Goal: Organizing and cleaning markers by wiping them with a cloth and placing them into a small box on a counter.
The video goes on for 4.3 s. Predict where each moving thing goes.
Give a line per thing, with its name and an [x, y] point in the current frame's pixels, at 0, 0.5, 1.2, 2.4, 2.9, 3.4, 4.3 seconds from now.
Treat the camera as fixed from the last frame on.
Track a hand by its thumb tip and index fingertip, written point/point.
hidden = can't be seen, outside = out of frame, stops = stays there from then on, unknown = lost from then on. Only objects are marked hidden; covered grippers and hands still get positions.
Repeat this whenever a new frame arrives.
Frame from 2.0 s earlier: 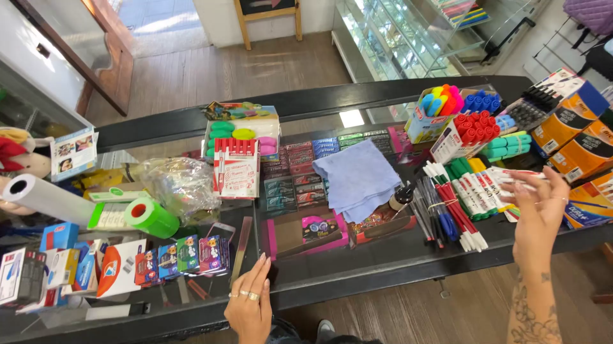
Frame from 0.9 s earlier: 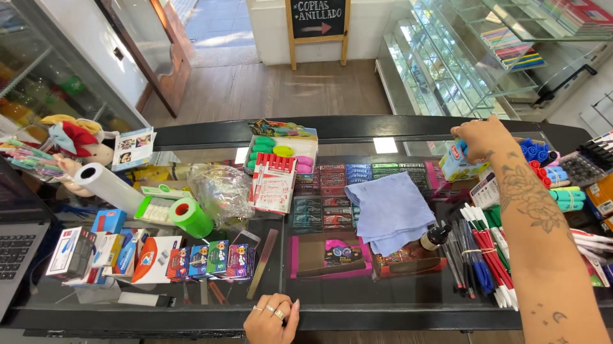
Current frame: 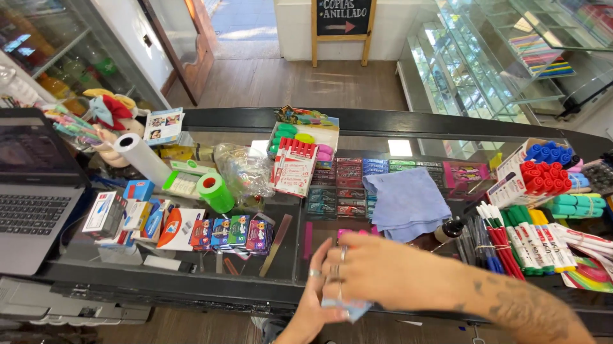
light blue Trabi marker box: [350, 302] [323, 277] [330, 265] [339, 239] [304, 248] [292, 252] [292, 260]
bunch of neon highlighters: [356, 234] [357, 261] [352, 242] [365, 214] [355, 208] [351, 210] [343, 210]
left hand: [347, 316]/[328, 242] [333, 303]/[317, 260] [338, 283]/[314, 245] [344, 265]/[323, 234] [310, 272]/[282, 246] [293, 273]/[266, 248] [293, 281]/[267, 257]
right hand: [350, 291]/[338, 298] [334, 283]/[337, 233] [355, 243]/[341, 235] [356, 208]/[351, 208] [362, 185]/[359, 186] [347, 184]/[351, 181] [347, 179]/[344, 176]

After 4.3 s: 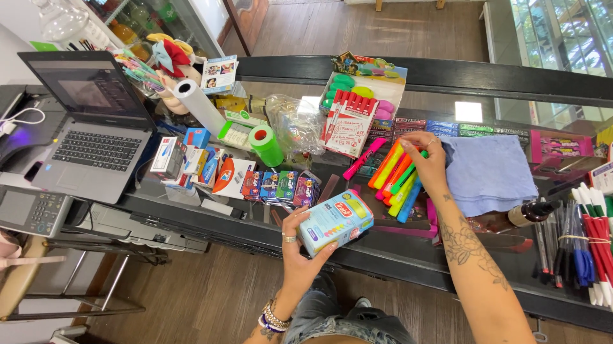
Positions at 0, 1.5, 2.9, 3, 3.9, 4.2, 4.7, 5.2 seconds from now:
light blue Trabi marker box: [335, 222] [348, 225] [339, 229] [335, 231] [305, 226] [310, 222] [312, 229] [315, 222]
light blue cloth: [488, 173] [488, 173] [488, 173] [488, 173] [494, 170] [468, 156] [403, 235] [373, 251]
bunch of neon highlighters: [395, 176] [378, 180] stops
pink highlighter: hidden [413, 258] [426, 235] [417, 221] [367, 184] stops
blue highlighter: hidden [347, 217] [436, 211] [423, 200] [369, 161] stops
left hand: [334, 243]/[310, 216] [313, 220]/[339, 218] [306, 233]/[333, 223] [305, 239]/[330, 225] [275, 240]/[299, 221] [287, 246]/[306, 218] [278, 262]/[326, 228] [283, 256]/[322, 229]
right hand: [404, 142]/[401, 138] [422, 209]/[426, 208] [452, 185]/[473, 174] [439, 174]/[461, 161] [464, 167]/[482, 151] [513, 125]/[517, 120] [407, 218]/[433, 200] [364, 253]/[382, 220]

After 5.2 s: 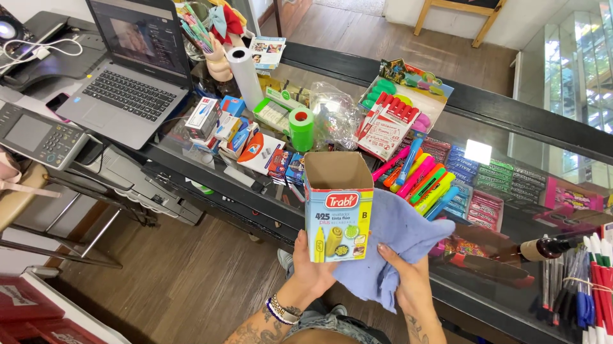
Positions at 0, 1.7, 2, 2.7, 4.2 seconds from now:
light blue Trabi marker box: [338, 207] [350, 202] [376, 220] [386, 232] [371, 245]
light blue cloth: [395, 244] [412, 244] [432, 239] [427, 229] [384, 285]
left hand: [302, 232]/[341, 216] [335, 230]/[341, 203] [355, 249]/[363, 225] [342, 240]/[324, 198] [388, 258]/[345, 214]
right hand: [381, 246]/[401, 221] [443, 272]/[433, 247] [378, 276]/[398, 244] [391, 259]/[421, 234] [391, 249]/[375, 233]

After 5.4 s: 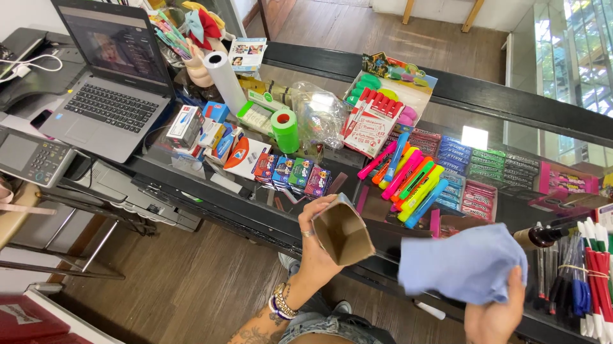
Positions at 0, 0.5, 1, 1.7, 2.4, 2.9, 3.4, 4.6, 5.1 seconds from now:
light blue Trabi marker box: [342, 232] [316, 210] [337, 239] [322, 244] [333, 224] [336, 209] stops
light blue cloth: [464, 265] [448, 257] [448, 257] [448, 257] [448, 257] [448, 255] [445, 288] [385, 280] [359, 263]
blue highlighter: [426, 204] [426, 204] [426, 204] [426, 204] [426, 204] [426, 204] [426, 204] [409, 279] [368, 275]
left hand: [361, 244]/[323, 207] [298, 209]/[330, 188] [334, 223]/[362, 209] [334, 227]/[355, 211] [352, 243]/[322, 197] [361, 235]/[312, 186] [389, 313]/[374, 246] [367, 272]/[381, 252] [327, 225]/[352, 218]
right hand: [510, 269]/[506, 252] [447, 257]/[516, 267] [359, 254]/[377, 226] [358, 248]/[371, 233] [439, 252]/[478, 230] [456, 256]/[512, 247] [468, 308]/[483, 292] [428, 312]/[439, 308] [380, 299]/[385, 283]

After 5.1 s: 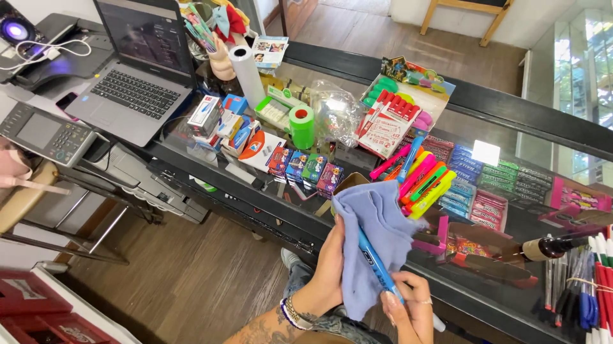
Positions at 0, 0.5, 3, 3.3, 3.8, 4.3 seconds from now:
light blue cloth: [375, 244] [398, 258] [378, 255] [401, 227] [398, 239] [426, 275]
blue highlighter: [378, 266] [376, 248] [470, 218] stops
blue highlighter: [410, 159] [410, 159] [439, 224] [410, 251] [387, 282] [399, 233]
left hand: [340, 217]/[364, 212] [361, 240]/[378, 243] [371, 295]/[390, 293] [377, 241]/[395, 241] [363, 226]/[380, 219] [394, 260]/[406, 246]
right hand: [386, 294]/[391, 280] [384, 297]/[387, 282] [452, 246]/[439, 237] [427, 277]/[421, 274] [384, 307]/[395, 291] [393, 297]/[428, 282]

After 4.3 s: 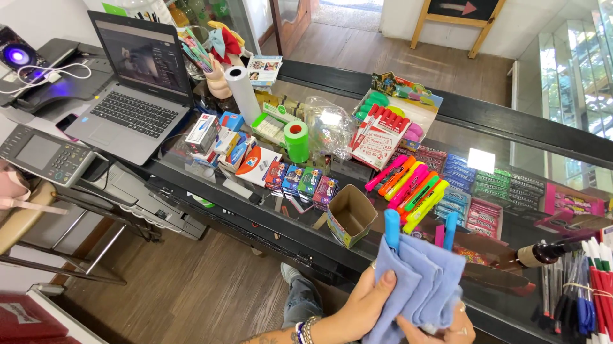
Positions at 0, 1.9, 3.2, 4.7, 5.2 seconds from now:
light blue cloth: [417, 285] [383, 302] [436, 277] hidden [373, 306]
blue highlighter: [394, 244] hidden [450, 220] stops
yellow highlighter: [425, 207] [427, 202] [406, 237] [467, 250] [467, 245]
left hand: [389, 271]/[402, 257] [365, 333]/[382, 327] [400, 267]/[421, 262] unknown
right hand: [392, 309]/[426, 292] [413, 216]/[419, 212] [406, 310]/[439, 315] [453, 227]/[476, 222] [428, 233]/[443, 224]

